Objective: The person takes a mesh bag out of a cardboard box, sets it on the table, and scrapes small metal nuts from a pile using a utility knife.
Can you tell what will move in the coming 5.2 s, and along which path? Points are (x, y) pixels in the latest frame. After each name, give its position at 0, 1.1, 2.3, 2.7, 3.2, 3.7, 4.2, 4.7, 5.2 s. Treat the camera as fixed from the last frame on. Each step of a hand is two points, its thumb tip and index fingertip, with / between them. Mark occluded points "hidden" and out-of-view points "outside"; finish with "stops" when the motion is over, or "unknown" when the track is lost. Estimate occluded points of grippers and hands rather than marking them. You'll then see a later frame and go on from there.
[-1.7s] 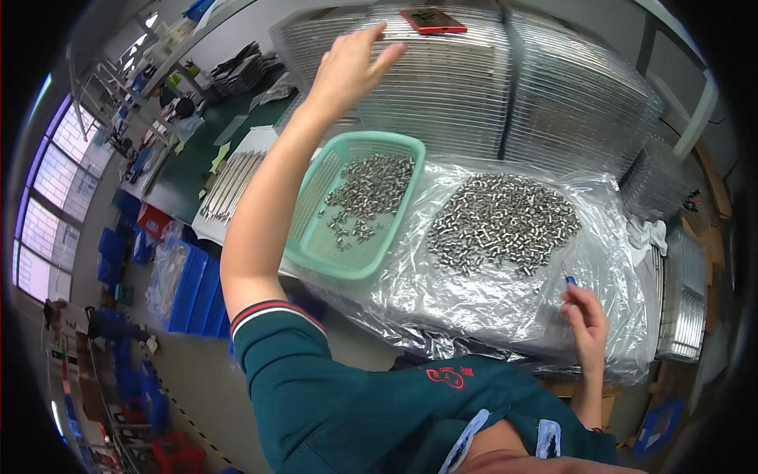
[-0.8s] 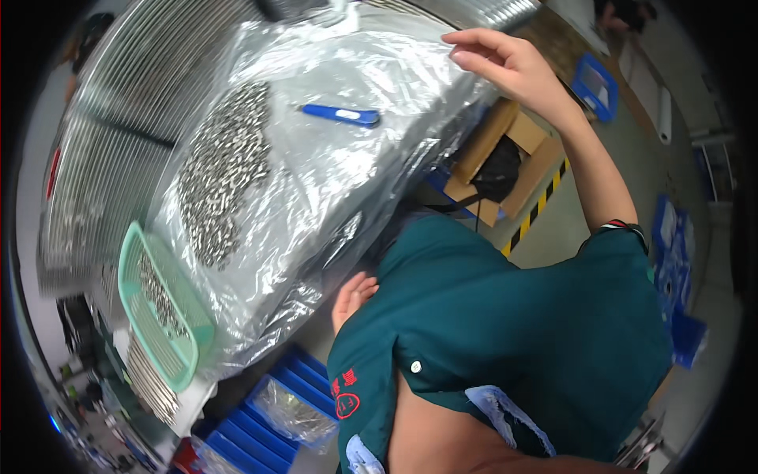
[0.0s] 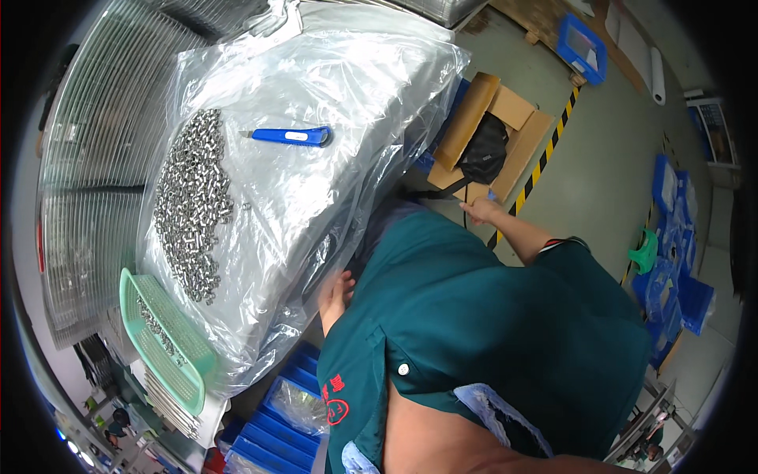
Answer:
blue utility knife: (288, 136) (288, 136) (288, 136) (283, 127) (272, 137) (259, 148) (268, 155) stops
left hand: (338, 278)/(341, 269) (343, 261)/(345, 250) (342, 337)/(333, 321) (235, 303)/(234, 284) (200, 215)/(201, 210) (250, 201)/(241, 195) (236, 207)/(227, 202) (236, 206)/(229, 200) (221, 202)/(214, 197)
right hand: (460, 207)/(473, 220) (418, 164)/(422, 156) (321, 222)/(307, 212) (297, 139)/(285, 111) (291, 141)/(278, 122) (273, 157)/(264, 132) (274, 144)/(270, 124) outside outside

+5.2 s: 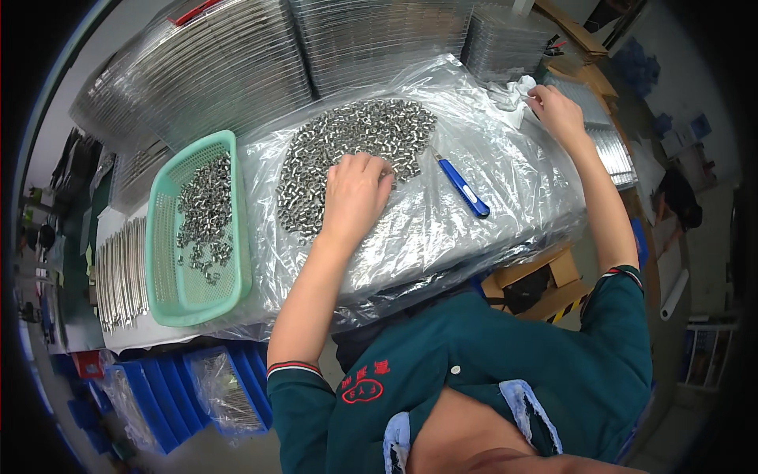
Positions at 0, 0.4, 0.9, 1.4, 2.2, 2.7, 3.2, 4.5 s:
black mesh bag: (527, 288) (527, 288) (527, 288) (533, 285) (531, 283) (557, 286) (637, 312) (551, 140)
left hand: (388, 181)/(387, 172) (384, 183)/(381, 173) (343, 159)/(340, 145) (323, 158)/(316, 143) (319, 167)/(314, 151) (350, 165)/(345, 144) (383, 172)/(381, 150) (392, 189)/(394, 170)
right hand: (534, 102)/(539, 97) (609, 185)/(604, 183) (522, 294)/(525, 294) (507, 284)/(511, 283) (518, 279)/(521, 280) (552, 278)/(556, 280) (647, 297)/(650, 309) (566, 148)/(582, 119)

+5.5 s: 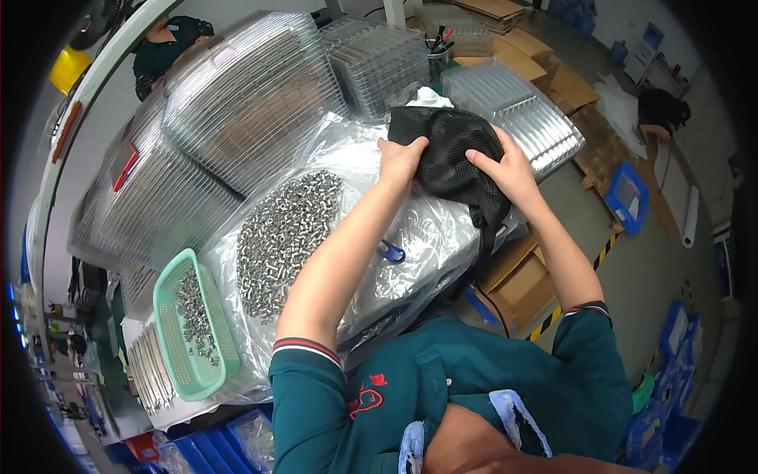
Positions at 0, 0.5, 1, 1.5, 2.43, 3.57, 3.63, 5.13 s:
black mesh bag: (456, 160) (461, 154) (451, 157) (449, 159) (451, 166) (452, 160) (448, 162) (431, 163)
blue utility knife: (390, 250) (390, 250) (390, 250) (390, 250) (390, 250) (390, 250) (390, 250) (295, 213)
left hand: (428, 136)/(395, 139) (413, 131)/(423, 140) (413, 133)/(415, 129) (429, 144)/(407, 131) (427, 144)/(384, 131) (291, 385)/(281, 372) (289, 393)/(282, 382) (295, 249)/(288, 239)
right hand: (471, 152)/(474, 129) (493, 142)/(477, 143) (486, 141)/(466, 143) (473, 167)/(488, 134) (476, 178)/(496, 144) (446, 148)/(450, 123) (444, 147)/(447, 121) (292, 190)/(295, 205)

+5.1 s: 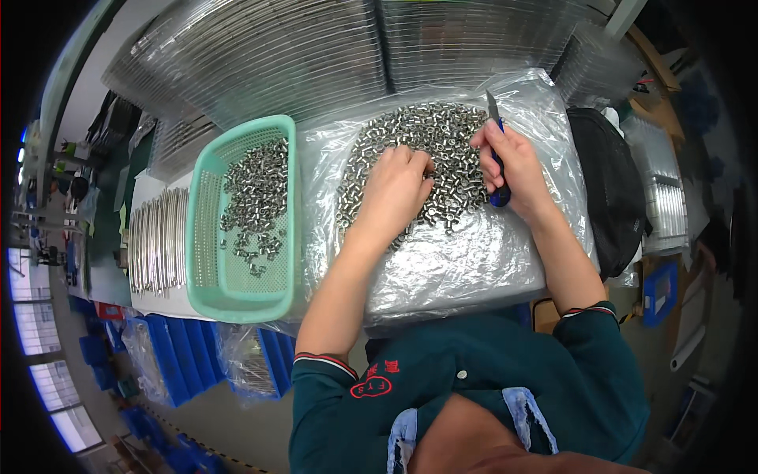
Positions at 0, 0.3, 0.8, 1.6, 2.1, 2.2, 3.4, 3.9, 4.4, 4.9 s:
blue utility knife: (497, 156) (483, 166) (486, 173) (482, 172) (482, 173) (481, 174) (484, 170) (482, 174) (481, 181) (486, 165)
left hand: (430, 181)/(428, 166) (428, 174)/(425, 164) (448, 165)/(435, 129) (436, 161)/(431, 146) (448, 164)/(445, 150) (448, 165)/(444, 150) (447, 165)/(445, 149) (450, 165)/(446, 148) (311, 123)/(330, 101) (402, 160)/(396, 151)
right hand: (489, 124)/(472, 139) (465, 136)/(452, 149) (460, 154)/(457, 164) (463, 146)/(454, 158) (460, 148)/(459, 162) (460, 148)/(458, 162) (462, 146)/(455, 156) (459, 149)/(450, 163) (477, 132)/(442, 149) (490, 121)/(466, 127)

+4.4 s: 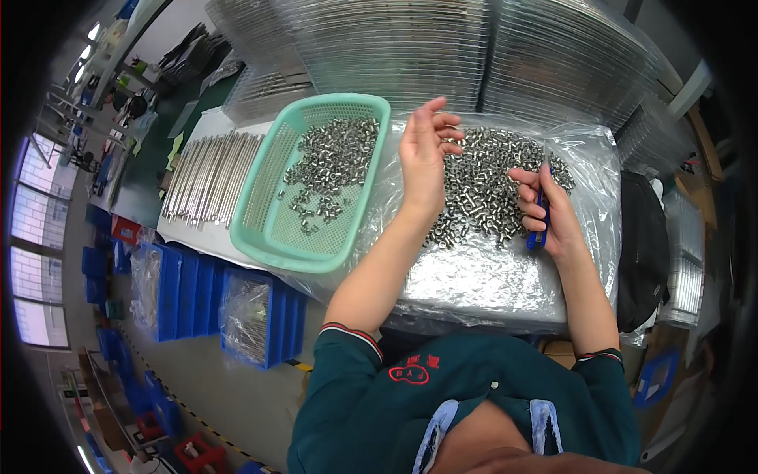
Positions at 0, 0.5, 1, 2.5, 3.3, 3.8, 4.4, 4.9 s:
small metal nut: hidden hidden hidden (518, 179) (519, 177) (521, 177) (519, 178) (499, 154)
left hand: (412, 111)/(430, 99) (471, 172)/(469, 163) (479, 170)/(482, 159) (507, 174)/(507, 159) (512, 185)/(516, 167) (514, 184)/(516, 171) (514, 186)/(516, 171) (494, 152)/(504, 154)
right hand: (544, 165)/(510, 171) (557, 159)/(535, 158) (528, 171)/(509, 171) (529, 171)/(512, 181) (525, 178)/(520, 182) (525, 176)/(524, 191) (526, 175)/(515, 185) (528, 171)/(509, 179)

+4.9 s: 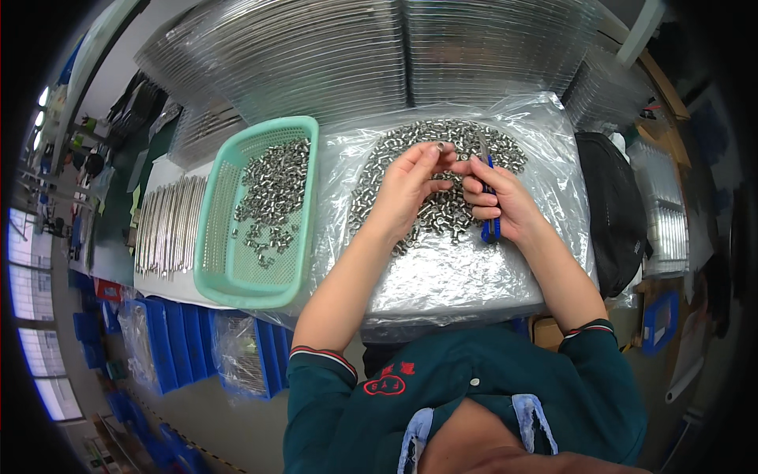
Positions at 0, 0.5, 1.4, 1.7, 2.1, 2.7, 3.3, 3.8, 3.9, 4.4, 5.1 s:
small metal nut: hidden (424, 143) (459, 166) (451, 163) (465, 165) (464, 167) (465, 169) (464, 169) (464, 170) hidden hidden
left hand: (434, 147)/(447, 146) (420, 144)/(422, 139) (451, 161)/(455, 162) (439, 155)/(452, 162) (461, 174)/(459, 156) (461, 175)/(461, 159) (458, 174)/(461, 159) (461, 176)/(461, 161) (463, 177)/(462, 161) (356, 130)/(368, 118) (424, 168)/(419, 160)
right hand: (475, 159)/(456, 170) (496, 144)/(473, 163) (470, 165)/(467, 174) (468, 165)/(457, 172) (474, 162)/(468, 173) (472, 164)/(472, 176) (471, 165)/(468, 174) (472, 165)/(467, 172) (473, 164)/(468, 173) (476, 161)/(453, 169) (500, 141)/(470, 157)

